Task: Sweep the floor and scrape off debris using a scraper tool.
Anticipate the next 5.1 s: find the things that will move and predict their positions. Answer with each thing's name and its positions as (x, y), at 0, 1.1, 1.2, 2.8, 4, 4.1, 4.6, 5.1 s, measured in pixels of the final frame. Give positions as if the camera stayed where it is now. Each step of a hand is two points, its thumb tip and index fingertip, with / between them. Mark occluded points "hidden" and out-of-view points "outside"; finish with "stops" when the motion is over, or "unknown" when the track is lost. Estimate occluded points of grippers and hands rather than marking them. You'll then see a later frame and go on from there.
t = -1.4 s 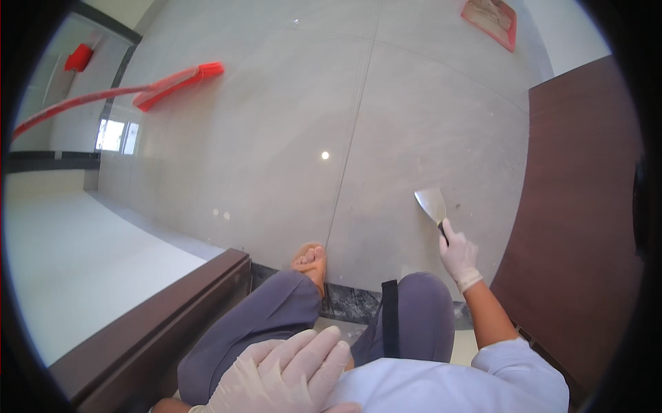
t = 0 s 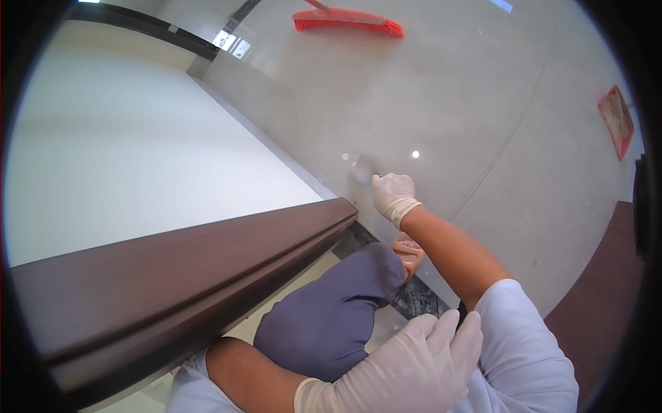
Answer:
metal scraper with black handle: (365, 172) (368, 160) (364, 161) (502, 294) hidden hidden hidden hidden
red long-handled broom: (329, 13) (329, 13) (329, 13) (329, 13) (180, 12) (157, 32) outside hidden
left hand: (455, 387)/(459, 351) (448, 376)/(450, 347) (449, 377)/(449, 347) (494, 315)/(479, 311) (76, 35)/(97, 58) (72, 45)/(93, 63) unknown
right hand: (385, 195)/(381, 186) (386, 181)/(383, 173) (385, 182)/(382, 175) (496, 315)/(502, 302) unknown

